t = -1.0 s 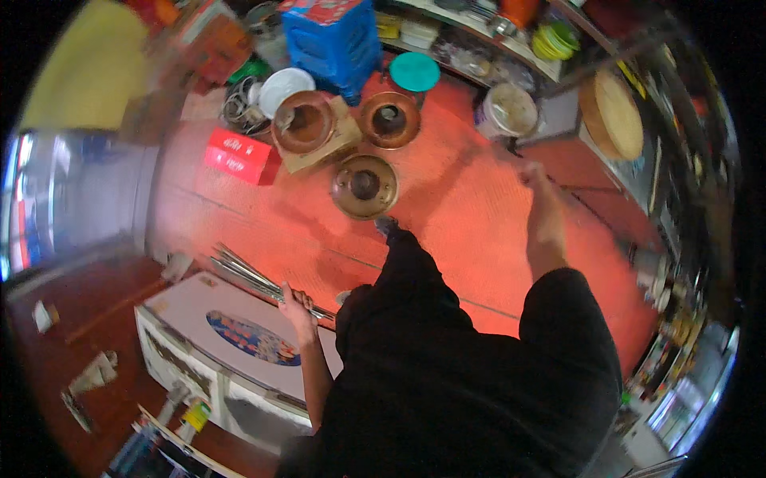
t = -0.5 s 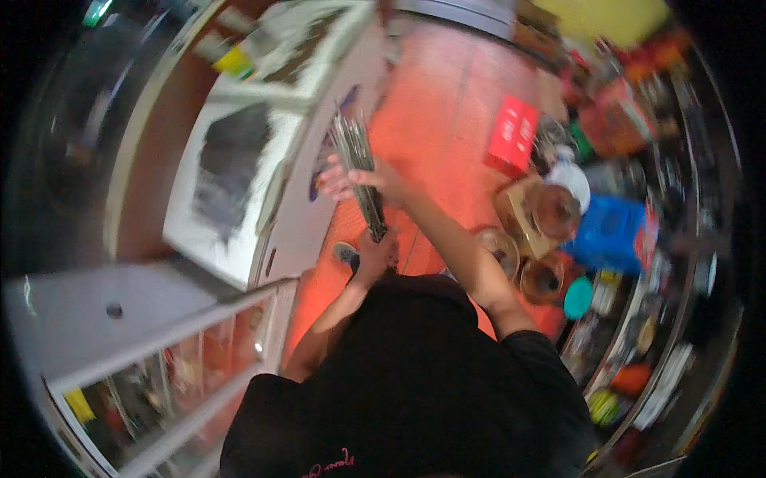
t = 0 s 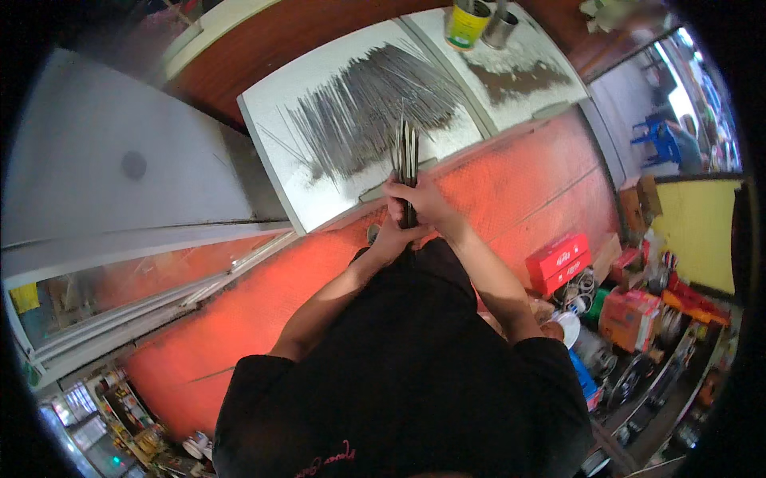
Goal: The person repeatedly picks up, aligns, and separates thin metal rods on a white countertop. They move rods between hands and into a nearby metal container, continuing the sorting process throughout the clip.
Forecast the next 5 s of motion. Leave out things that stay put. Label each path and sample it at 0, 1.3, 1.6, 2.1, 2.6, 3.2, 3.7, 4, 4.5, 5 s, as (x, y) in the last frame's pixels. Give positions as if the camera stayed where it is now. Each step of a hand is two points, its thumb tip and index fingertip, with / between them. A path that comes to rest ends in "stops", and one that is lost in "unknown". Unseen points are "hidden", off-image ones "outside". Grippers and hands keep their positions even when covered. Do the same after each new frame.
bundle of thin metal rods: (406, 173) (318, 156) (326, 148) (327, 146) (322, 149) (332, 148) (326, 148) (308, 154) (315, 158) (316, 160)
left hand: (428, 227)/(425, 221) (334, 154)/(334, 169) (343, 142)/(342, 157) (342, 141)/(347, 158) (335, 147)/(339, 160) (347, 147)/(353, 160) (340, 148)/(347, 155) (323, 155)/(326, 154) (333, 167)/(333, 166) (334, 167)/(332, 178)
right hand: (386, 179)/(396, 187) (377, 143)/(384, 140) (382, 151)/(386, 152) (351, 169)/(355, 170) (382, 160)/(388, 160) (378, 165)/(381, 168) (360, 168)/(363, 172) (365, 165)/(367, 169) (377, 159)/(386, 156) (373, 151)/(382, 147)

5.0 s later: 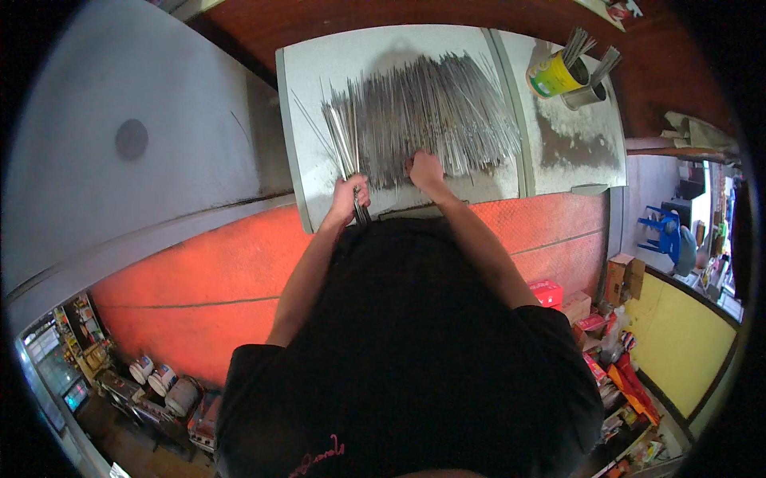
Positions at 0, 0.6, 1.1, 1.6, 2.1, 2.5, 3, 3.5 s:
bundle of thin metal rods: (348, 161) (370, 150) (382, 143) (355, 150) (366, 155) (351, 150) stops
left hand: (366, 176)/(360, 186) (386, 157)/(380, 168) (389, 158)/(385, 166) (372, 157)/(375, 161) (379, 162)/(377, 175) (369, 154)/(368, 165) (381, 158)/(374, 170) (373, 154)/(374, 162)
right hand: (408, 163)/(418, 160) (402, 168)/(407, 162) (391, 174)/(391, 176) (398, 179)/(400, 186) (385, 189)/(389, 188) (423, 176)/(429, 174) (406, 186)/(407, 186) (417, 151)/(418, 150)

